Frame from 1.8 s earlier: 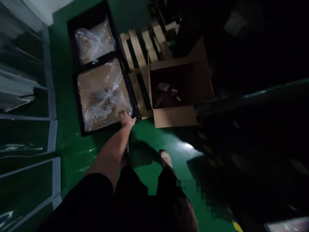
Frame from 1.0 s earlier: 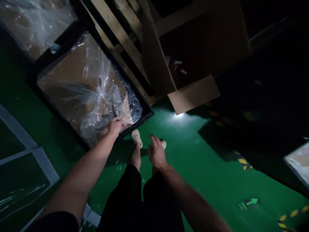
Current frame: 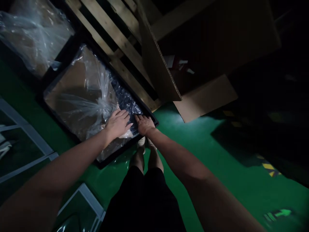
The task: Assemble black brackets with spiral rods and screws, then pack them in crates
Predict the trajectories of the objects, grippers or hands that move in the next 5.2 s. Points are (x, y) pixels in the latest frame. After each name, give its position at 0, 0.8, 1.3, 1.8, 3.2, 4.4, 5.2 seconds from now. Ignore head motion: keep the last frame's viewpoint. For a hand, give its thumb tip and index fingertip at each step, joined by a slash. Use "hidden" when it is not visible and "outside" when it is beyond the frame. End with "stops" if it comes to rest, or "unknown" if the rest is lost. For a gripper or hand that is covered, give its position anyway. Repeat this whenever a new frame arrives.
flat brown cardboard sheet: (87, 103) (99, 107) stops
left hand: (132, 123)/(130, 117) (118, 135)/(116, 137) (105, 115)/(101, 105) (92, 112)/(93, 109) (40, 51)/(45, 40) (62, 40)/(66, 38) (80, 96)/(81, 96)
right hand: (138, 124)/(135, 115) (126, 130)/(125, 120) (120, 135)/(122, 131) (118, 114)/(124, 112) unknown

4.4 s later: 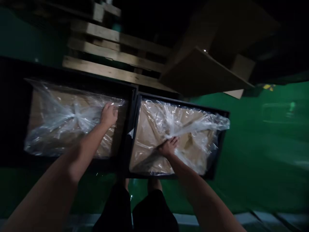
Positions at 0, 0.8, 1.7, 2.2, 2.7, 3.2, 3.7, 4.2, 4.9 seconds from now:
clear plastic liner bag: (171, 134) (171, 141) (173, 145) (173, 143) (172, 141) (170, 142) (175, 143) (175, 141) (172, 137)
left hand: (117, 113)/(117, 110) (185, 144)/(180, 144) (199, 159)/(187, 150) (183, 154)/(183, 151) (181, 154)/(183, 151) (183, 157)/(186, 155) (183, 155)/(187, 151) (190, 150)/(188, 146) (186, 143)/(184, 146)
right hand: (161, 149)/(172, 138) (190, 154)/(188, 145) (200, 158)/(192, 157) (196, 158)/(191, 145) (196, 144)/(193, 148) (192, 154)/(193, 164) (199, 157)/(200, 162) (196, 154)/(193, 156) (197, 148)/(193, 147)

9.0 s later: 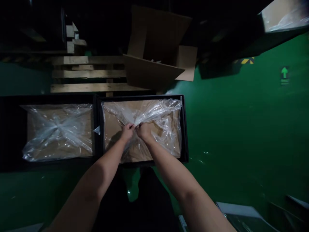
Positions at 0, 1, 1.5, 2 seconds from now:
clear plastic liner bag: (135, 124) (137, 128) (139, 129) (140, 128)
right hand: (137, 126)/(137, 128) (143, 132)/(144, 130) (140, 135)/(142, 130) (143, 127)/(143, 132)

